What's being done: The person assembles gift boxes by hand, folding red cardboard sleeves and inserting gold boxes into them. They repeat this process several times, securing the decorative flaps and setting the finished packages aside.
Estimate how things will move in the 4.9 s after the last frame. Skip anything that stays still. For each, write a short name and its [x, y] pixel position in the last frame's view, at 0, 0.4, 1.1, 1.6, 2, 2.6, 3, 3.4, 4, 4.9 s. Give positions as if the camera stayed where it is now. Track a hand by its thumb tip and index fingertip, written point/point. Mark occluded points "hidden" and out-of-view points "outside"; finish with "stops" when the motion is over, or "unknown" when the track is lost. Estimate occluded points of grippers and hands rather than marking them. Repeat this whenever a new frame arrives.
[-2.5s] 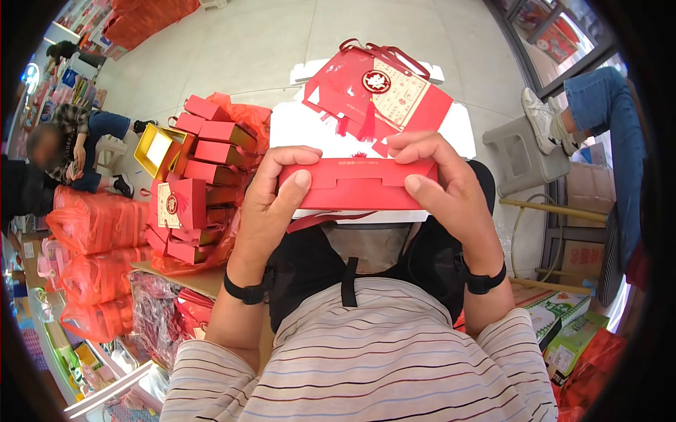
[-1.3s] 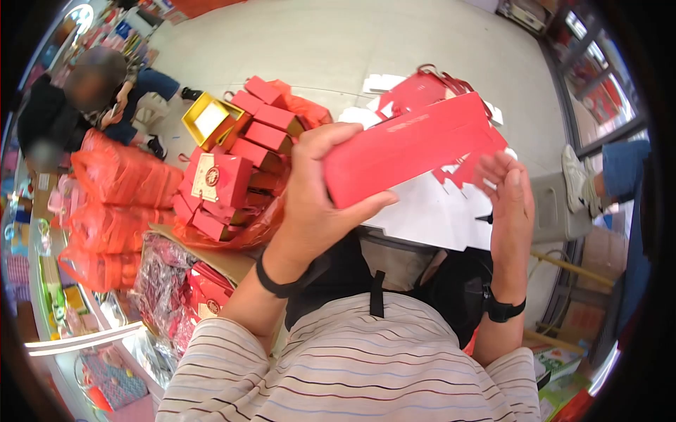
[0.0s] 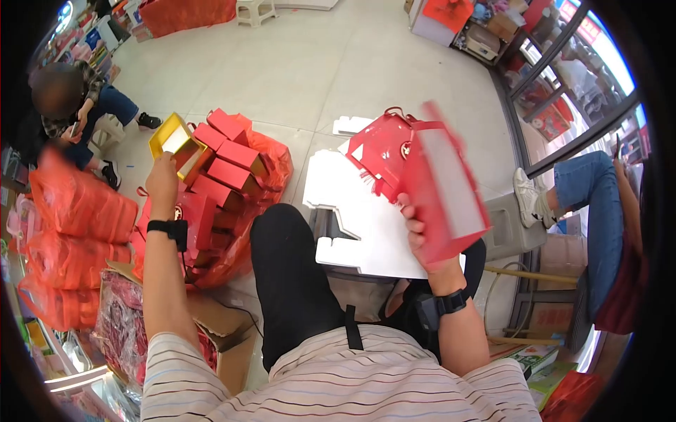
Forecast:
red gift box sleeve with ribbon handles: [441, 192] [431, 200] [442, 203] [443, 217] [435, 228] [426, 225] [420, 228] [405, 239] [398, 259] [198, 206]
gold inner box tray: [177, 147] [276, 123] [419, 247] [439, 245] [420, 234] [434, 247] [410, 241] hidden hidden hidden
left hand: [173, 161]/[170, 157] [220, 179]/[222, 165] [309, 303]/[349, 288] [331, 292]/[367, 278] [337, 266]/[361, 255] [364, 285]/[391, 250] [361, 250]/[354, 210] [339, 229]/[341, 200] [320, 198]/[328, 192] [174, 217]/[175, 208]
right hand: [444, 200]/[412, 190] [442, 209]/[419, 190] [472, 205]/[449, 192] [472, 215]/[448, 205] [466, 221]/[441, 212] [460, 223]/[434, 213] [459, 226]/[433, 215] [445, 227]/[417, 216] [431, 235]/[406, 224] [392, 221]/[388, 200]

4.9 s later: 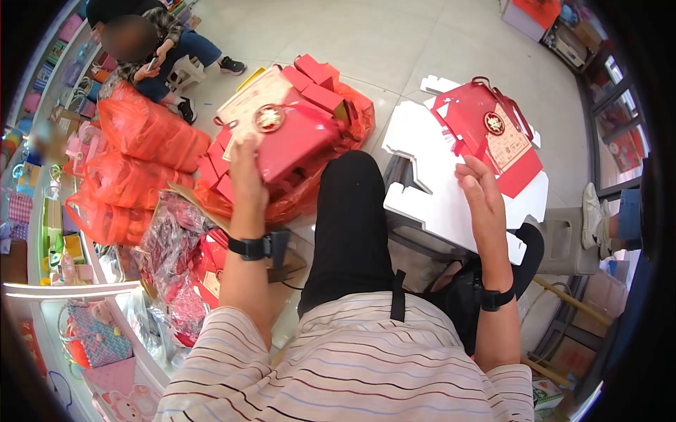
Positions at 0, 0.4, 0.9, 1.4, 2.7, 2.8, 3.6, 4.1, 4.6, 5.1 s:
red gift box sleeve with ribbon handles: [277, 127] [248, 149] [257, 150] stops
red gift box sleeve with ribbon handles: [489, 134] [489, 134] [489, 134] [497, 135] [487, 172] [491, 174] [486, 175] [485, 173] [482, 185] [463, 235]
left hand: [250, 136]/[252, 129] [220, 155]/[214, 157] [382, 104]/[385, 98] [459, 97]/[451, 104] [454, 126]/[451, 107] [453, 124]/[447, 112] [451, 156]/[455, 148] [450, 155]/[447, 146] [449, 190]/[448, 180] [479, 225]/[464, 210]
right hand: [467, 177]/[466, 159] [459, 192]/[460, 172] [532, 182]/[534, 168] [519, 191]/[522, 174] [533, 201]/[521, 207] [530, 203]/[519, 209] [526, 202]/[512, 205] [525, 201]/[511, 204] [533, 201]/[562, 181] [486, 256]/[505, 194]

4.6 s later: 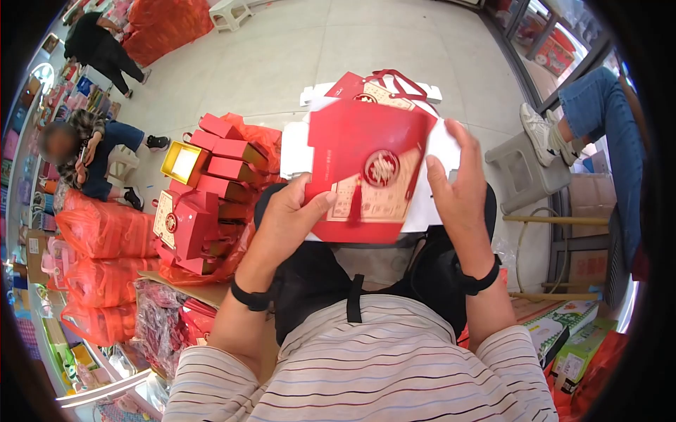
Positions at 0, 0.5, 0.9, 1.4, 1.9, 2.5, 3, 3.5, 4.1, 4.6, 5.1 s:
red gift box sleeve with ribbon handles: [370, 171] [365, 227] [371, 204] [363, 218] [368, 198] [353, 177] [352, 136] [360, 166] [366, 155] [366, 161] [367, 164]
left hand: [330, 194]/[331, 183] [363, 214]/[344, 207] [353, 191]/[333, 179] [355, 194]/[357, 167] [359, 202]/[309, 146] [307, 171]/[314, 160] [392, 223]/[351, 142] [323, 176]/[328, 158] [305, 133]/[304, 108] [315, 148]/[308, 117] [305, 139]/[306, 114]
right hand: [428, 160]/[452, 122] [384, 241]/[397, 167] [405, 191]/[406, 160] [383, 194]/[390, 176] [393, 182]/[399, 166] [413, 168]/[404, 156] [379, 191]/[387, 158] [431, 138]/[440, 108] [430, 134]/[416, 112] [431, 136]/[411, 118] [416, 139]/[405, 126]

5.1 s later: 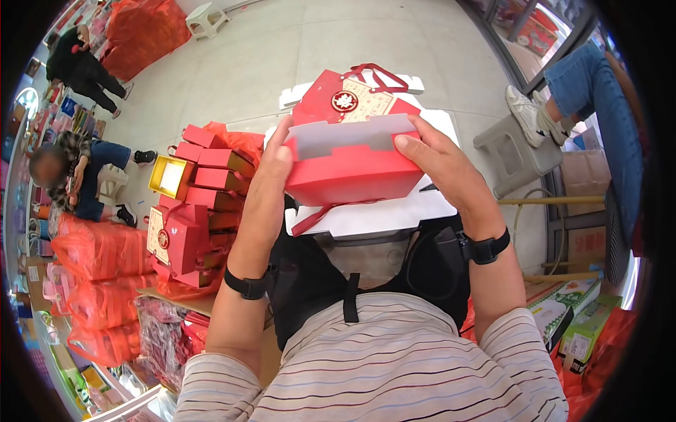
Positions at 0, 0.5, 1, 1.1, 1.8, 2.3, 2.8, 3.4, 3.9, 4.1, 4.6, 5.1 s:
red gift box sleeve with ribbon handles: [351, 166] [351, 166] [350, 168] [350, 168] [349, 172] [360, 167] [350, 168] [320, 141] [347, 139] [348, 138] [352, 138] [423, 126]
gold inner box tray: [170, 176] [170, 176] [170, 176] [170, 176] [170, 176] [170, 176] [170, 176] [170, 176] [164, 178] [169, 177] [189, 106] [296, 159]
left hand: [284, 147]/[284, 119] [298, 148]/[298, 121] [303, 147]/[310, 139] [307, 153]/[314, 141] [321, 179]/[304, 127] [344, 194]/[340, 165] [330, 197]/[290, 139] [340, 201]/[350, 177] [192, 156]/[180, 155] [196, 168]/[189, 169] [213, 135]/[211, 128] [313, 217]/[304, 212]
right hand: [398, 136]/[387, 122] [399, 137]/[385, 118] [392, 144]/[387, 134] [392, 150]/[384, 141] [397, 136]/[384, 132] [393, 138]/[380, 137] [415, 119]/[387, 128] [365, 129]/[357, 126] [381, 129]/[369, 123] [383, 128]/[369, 125] [389, 129]/[371, 126] [462, 128]/[442, 121]

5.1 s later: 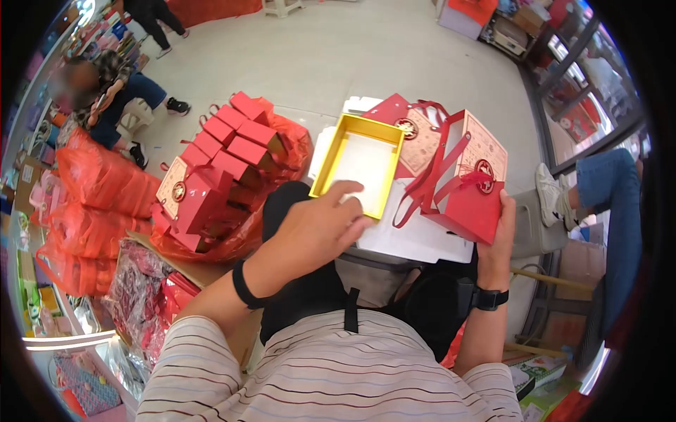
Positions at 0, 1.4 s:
red gift box sleeve with ribbon handles: [470, 177] [437, 192]
gold inner box tray: [359, 166] [345, 126]
left hand: [361, 224]/[354, 217] [328, 162]/[324, 139]
right hand: [502, 191]/[486, 178] [478, 204]/[471, 179]

